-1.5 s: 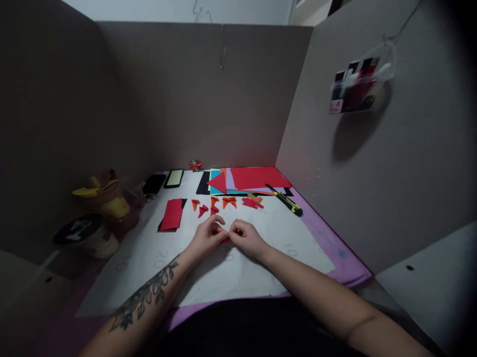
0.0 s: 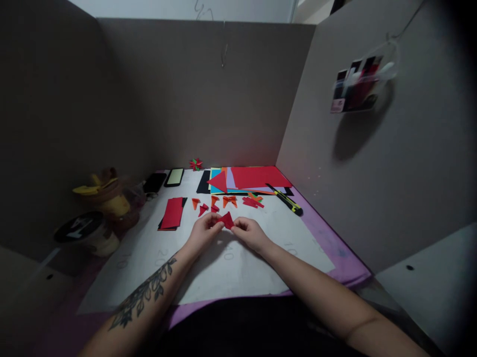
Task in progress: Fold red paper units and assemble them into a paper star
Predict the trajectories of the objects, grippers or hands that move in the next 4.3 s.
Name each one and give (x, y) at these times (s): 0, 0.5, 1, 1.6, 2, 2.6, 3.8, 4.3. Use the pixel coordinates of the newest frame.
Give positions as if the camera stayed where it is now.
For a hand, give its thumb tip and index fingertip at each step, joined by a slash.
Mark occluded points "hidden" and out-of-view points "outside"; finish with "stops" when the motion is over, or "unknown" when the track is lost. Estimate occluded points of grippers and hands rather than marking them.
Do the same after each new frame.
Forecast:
left hand: (224, 224)/(223, 221) (230, 231)/(227, 226) (222, 227)/(229, 224) (229, 232)/(230, 227) (228, 230)/(228, 230) (229, 226)/(222, 227) (225, 230)/(230, 231) (225, 228)/(227, 228)
right hand: (231, 229)/(236, 232) (234, 225)/(235, 221) (238, 227)/(231, 227) (236, 227)/(237, 226) (233, 228)/(236, 227) (233, 223)/(242, 223) (238, 223)/(234, 221) (233, 226)/(234, 226)

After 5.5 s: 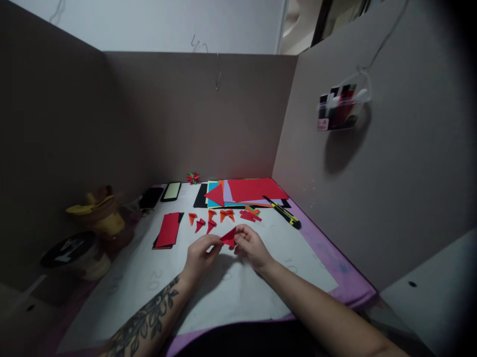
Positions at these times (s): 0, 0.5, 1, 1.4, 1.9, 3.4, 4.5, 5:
folded red paper unit: (230, 238) (232, 240) (232, 242) (228, 236) (229, 236) (228, 237) (229, 248) (224, 241)
left hand: (220, 244)/(223, 245) (222, 246)/(226, 248) (224, 248)/(228, 248) (222, 241)/(222, 240) (223, 243)/(223, 241) (230, 245)/(223, 231) (228, 246)/(222, 235) (225, 242)/(219, 233)

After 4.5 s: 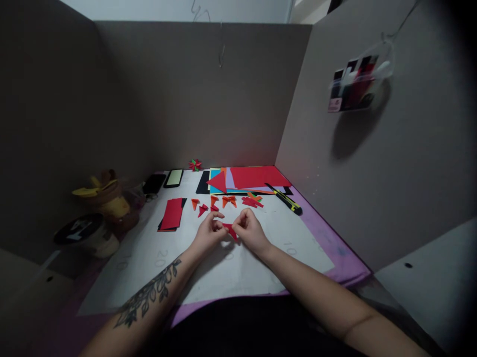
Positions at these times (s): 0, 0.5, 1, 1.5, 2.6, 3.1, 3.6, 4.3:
left hand: (230, 229)/(224, 219) (226, 225)/(220, 217) (222, 221)/(220, 219) (225, 224)/(226, 222) (226, 226)/(226, 227) (227, 225)/(229, 226) (229, 229)/(230, 229) (228, 224)/(228, 228)
right hand: (234, 225)/(242, 220) (233, 224)/(238, 218) (233, 228)/(230, 220) (237, 222)/(231, 219) (231, 222)/(230, 223) (233, 225)/(231, 226) (233, 227)/(233, 229) (235, 225)/(233, 221)

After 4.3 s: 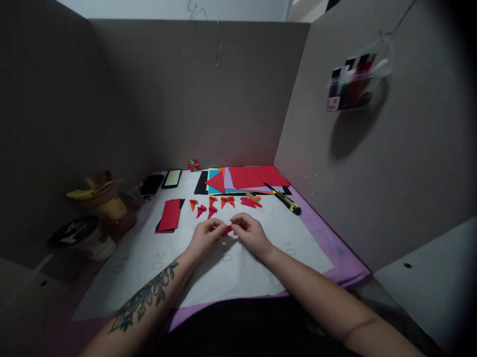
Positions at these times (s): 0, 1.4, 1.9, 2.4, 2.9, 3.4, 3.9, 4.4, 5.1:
folded red paper unit: (228, 229) (227, 229) (229, 226) (228, 235) (225, 231) (225, 235) (224, 230) (224, 229) (223, 241)
left hand: (227, 226)/(226, 230) (227, 234)/(225, 225) (224, 226)/(222, 231) (225, 230)/(226, 232) (220, 222)/(220, 230) (225, 229)/(225, 230) (220, 223)/(216, 219) (224, 226)/(223, 231) (210, 220)/(210, 225)
right hand: (234, 226)/(232, 223) (234, 223)/(241, 216) (235, 222)/(241, 217) (232, 228)/(235, 223) (231, 228)/(234, 223) (226, 231)/(228, 227) (229, 227)/(231, 223) (228, 228)/(229, 222) (228, 238)/(230, 241)

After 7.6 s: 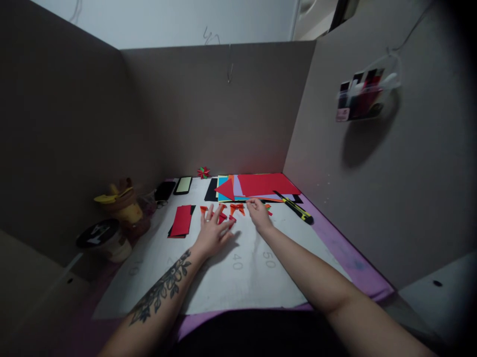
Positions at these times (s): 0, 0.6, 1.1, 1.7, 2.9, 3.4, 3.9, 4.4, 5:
red paper rectangle: (182, 220) (184, 213) (184, 221) (179, 229) (214, 236) (211, 224) (217, 223) (220, 224) (220, 227)
left hand: (229, 233)/(231, 224) (186, 221)/(178, 208) (192, 227)/(188, 216) (184, 230)/(180, 224) (216, 229)/(216, 219) (214, 224)/(214, 219) (218, 225)/(216, 221) (220, 228)/(218, 229) (220, 229)/(217, 233)
right hand: (247, 203)/(247, 204) (244, 206)/(245, 207) (244, 207)/(244, 208) (245, 205)/(245, 207) (228, 229)/(224, 228) (225, 226)/(224, 224) (226, 223)/(228, 224) stops

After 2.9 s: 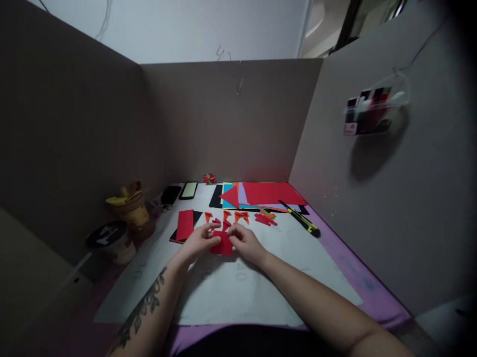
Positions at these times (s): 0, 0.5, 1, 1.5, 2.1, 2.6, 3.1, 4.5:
red paper rectangle: (221, 243) (220, 230) (225, 229) (227, 231) (227, 234) (228, 234) (228, 235) (227, 230)
left hand: (222, 236)/(221, 226) (220, 230)/(219, 225) (224, 232)/(222, 228) (226, 235)/(223, 236) (226, 236)/(222, 240) (226, 238)/(221, 243) (226, 237)/(220, 243) (221, 231)/(216, 239)
right hand: (233, 236)/(229, 235) (230, 233)/(229, 231) (232, 230)/(233, 231) (232, 230)/(234, 233) (232, 231)/(235, 235) (232, 231)/(235, 235) (232, 232)/(235, 235) (236, 229)/(242, 223)

